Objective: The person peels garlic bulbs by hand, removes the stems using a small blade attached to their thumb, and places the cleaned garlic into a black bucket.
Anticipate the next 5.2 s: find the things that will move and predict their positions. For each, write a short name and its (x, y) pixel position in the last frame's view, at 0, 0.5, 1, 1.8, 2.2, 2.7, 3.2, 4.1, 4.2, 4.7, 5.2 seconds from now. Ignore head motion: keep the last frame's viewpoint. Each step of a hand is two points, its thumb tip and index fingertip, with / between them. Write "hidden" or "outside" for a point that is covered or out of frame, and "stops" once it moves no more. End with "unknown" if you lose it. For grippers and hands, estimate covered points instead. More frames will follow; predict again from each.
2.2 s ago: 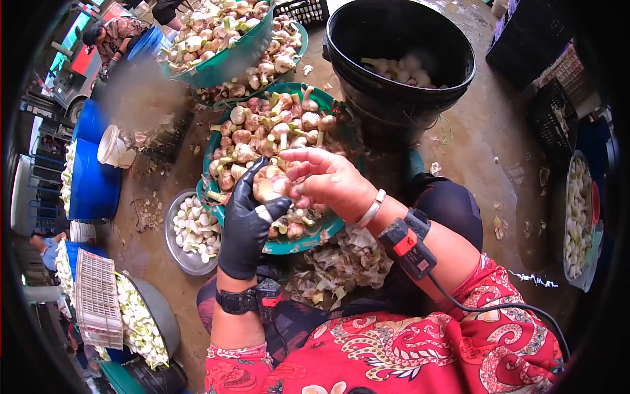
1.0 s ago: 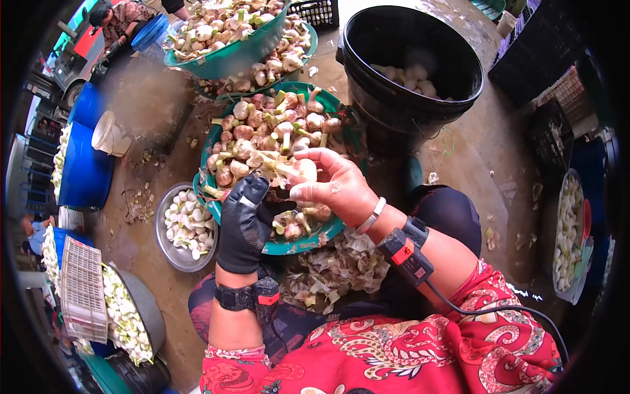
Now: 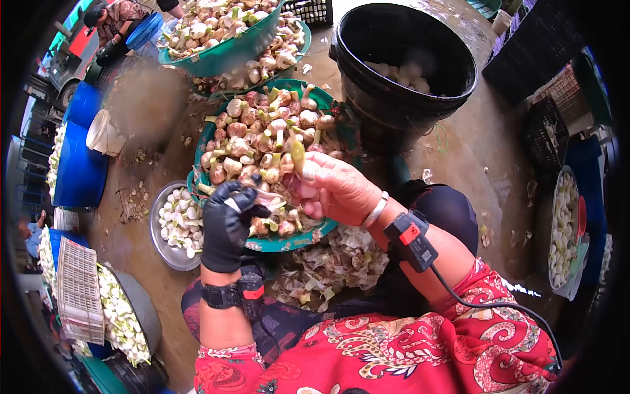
garlic bulb with purple streaks: (300, 180) (301, 178) (299, 186) (301, 191) (303, 175) (293, 180) (285, 177) (310, 163) (306, 163) (296, 179) (301, 161)
left hand: (248, 195)/(256, 192) (280, 190)/(277, 174) (235, 186)/(242, 180) (281, 195)/(280, 189) (275, 190)/(274, 162) (294, 190)/(293, 164) (278, 194)/(279, 162) (282, 193)/(283, 178) (281, 187)/(277, 166) (264, 188)/(267, 169) (279, 195)/(280, 185)
right hand: (306, 168)/(292, 171) (298, 181)/(289, 163) (305, 199)/(287, 168) (301, 193)/(295, 184) (310, 182)/(302, 167) (311, 174)/(310, 169) (324, 207)/(312, 195) (331, 163)/(305, 150) (328, 164)/(303, 148) (318, 176)/(290, 158) (305, 170)/(302, 152)

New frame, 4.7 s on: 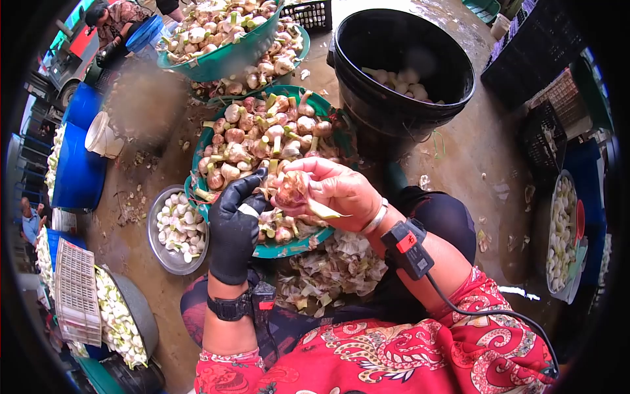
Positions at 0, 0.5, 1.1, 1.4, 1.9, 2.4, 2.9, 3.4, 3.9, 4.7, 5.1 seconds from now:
garlic bulb with purple streaks: (291, 189) (296, 170) (277, 189) (285, 192) (282, 190) (281, 196) (281, 190) (290, 169) (274, 190) (299, 187) (269, 195)
left hand: (260, 196)/(263, 177) (274, 203)/(275, 194) (294, 206)/(269, 163) (302, 211)/(282, 167) (284, 206)/(278, 167) (288, 214)/(278, 183) (275, 195)/(282, 172) (290, 199)/(274, 165) (247, 189)/(257, 177) (295, 204)/(297, 191) (245, 203)/(252, 187)
right hand: (313, 186)/(286, 168) (301, 179)/(298, 161) (294, 187)/(295, 184) (303, 183)/(304, 182) (296, 186)/(302, 184) (300, 186)/(312, 181) (299, 180)/(306, 173) (296, 181)/(295, 171) (325, 195)/(294, 179) (313, 188)/(317, 187) (304, 186)/(304, 197)

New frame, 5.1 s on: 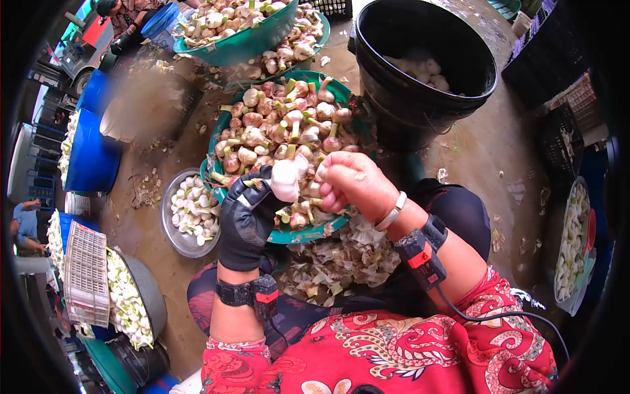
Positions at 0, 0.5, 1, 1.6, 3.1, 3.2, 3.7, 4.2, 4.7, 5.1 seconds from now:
garlic bulb with purple streaks: (285, 179) (226, 182) hidden hidden hidden hidden hidden hidden hidden hidden
garlic bulb with tan skin: hidden hidden (321, 203) (322, 173) (308, 169) (309, 174) (308, 173) (308, 165) (322, 214) (318, 173)
left hand: (261, 186)/(269, 171) (206, 196)/(209, 182) (311, 206)/(313, 194) (301, 182)/(307, 169) (288, 186)/(294, 172) (285, 186)/(291, 174) (287, 185)/(292, 171) (290, 197)/(291, 185) (283, 201)/(287, 184) (305, 191)/(298, 167)
right hand: (322, 171)/(322, 182) (310, 162)/(312, 176) (353, 211)/(354, 205) (322, 192)/(309, 150) (310, 156)/(304, 147) (313, 151)/(304, 148) (304, 167)/(295, 150) (300, 186)/(298, 152) (331, 225)/(306, 223) (320, 173)/(309, 154)

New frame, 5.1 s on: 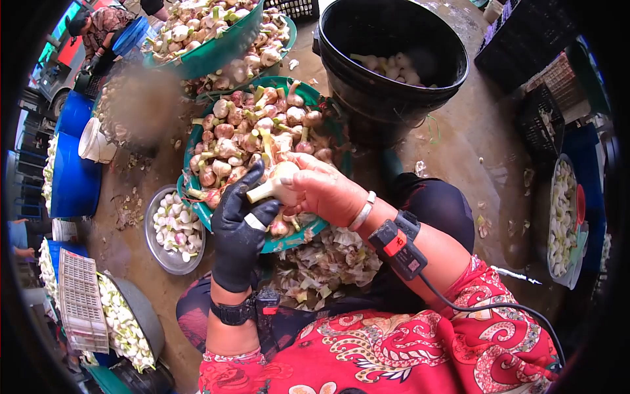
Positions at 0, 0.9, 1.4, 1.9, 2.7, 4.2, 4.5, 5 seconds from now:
garlic bulb with tan skin: (285, 183) (289, 197) (291, 216) (272, 177) hidden hidden hidden hidden
small garlic bulb: hidden hidden hidden hidden (268, 204) (283, 218) (283, 194) (240, 186)
left hand: (274, 203)/(265, 178) (270, 207)/(266, 187) (284, 219)/(285, 203) (253, 183)/(268, 172) (294, 213)/(291, 203) (261, 195)/(262, 175) (261, 193)/(264, 173) (212, 192)/(217, 181)
right hand: (286, 183)/(276, 164) (305, 201)/(301, 189) (311, 214)/(311, 203) (361, 156)/(359, 153) (342, 168)/(339, 161) (281, 190)/(278, 205) (289, 175)/(278, 181) (329, 252)/(323, 250)

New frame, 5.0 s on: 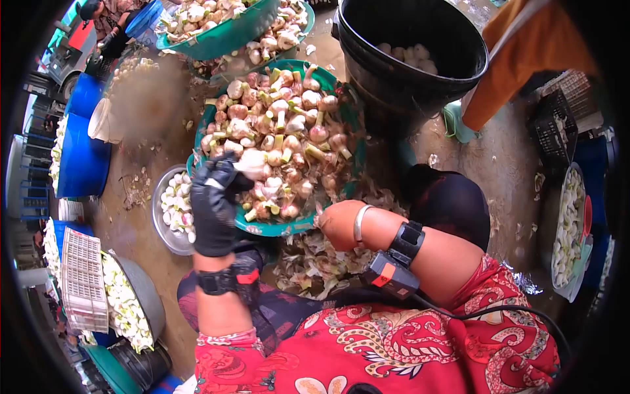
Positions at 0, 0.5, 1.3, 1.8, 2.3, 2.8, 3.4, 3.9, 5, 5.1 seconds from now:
garlic bulb with reddish-brown skin: hidden (288, 202) (302, 172) (299, 182) (300, 215) (297, 191) (263, 144) hidden hidden hidden
large garlic bulb with thick stem: hidden hidden hidden hidden hidden hidden hidden (300, 200) (289, 168) (289, 168)
left hand: (223, 169)/(228, 158) (290, 206)/(282, 189) (278, 169)/(284, 160) (272, 182)/(276, 161) (280, 182)/(280, 157) (278, 184)/(279, 168) (234, 145)/(248, 130) (298, 210)/(296, 192) (256, 172)/(268, 168) (259, 175)/(268, 169)
right hand: (339, 238)/(332, 235) (328, 214)/(334, 206) (295, 193)/(299, 148) (298, 162)/(286, 164) (295, 194)/(288, 212) (290, 162)/(284, 161) (349, 182)/(346, 173) (353, 178)/(342, 165) (283, 173)/(280, 143) (284, 172)/(280, 143)

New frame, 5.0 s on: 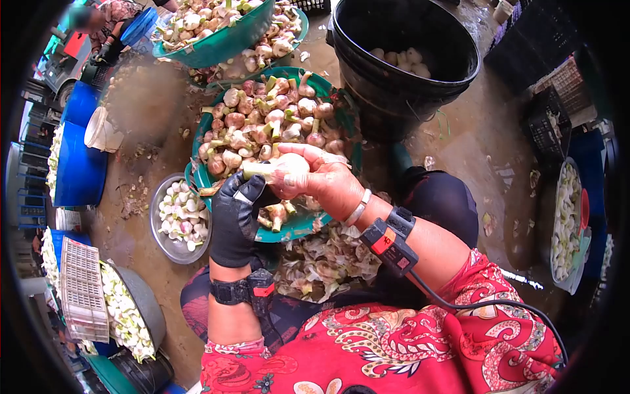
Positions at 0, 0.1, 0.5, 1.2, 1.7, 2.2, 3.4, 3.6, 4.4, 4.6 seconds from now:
large garlic bulb with thick stem: (289, 173) (290, 174) (302, 187) (309, 189) (309, 183) (310, 182) (283, 169) (299, 96) hidden hidden
garlic bulb with pinkish skin: hidden hidden hidden hidden hidden hidden hidden hidden (323, 185) (328, 162)
left hand: (258, 178)/(269, 174) (261, 181)/(269, 175) (277, 193)/(281, 181) (282, 188)/(280, 162) (287, 194)/(292, 181) (283, 195)/(287, 182) (262, 180)/(270, 173) (264, 127)/(279, 116) (328, 185)/(325, 177) (314, 170)/(319, 162)
right hand: (285, 179)/(280, 149) (285, 178)/(280, 150) (296, 160)/(288, 163) (306, 171)/(292, 167) (309, 163)/(294, 175) (313, 178)/(300, 166) (365, 117)/(351, 104) (351, 206)/(348, 201) (363, 131)/(363, 124) (334, 173)/(334, 136)

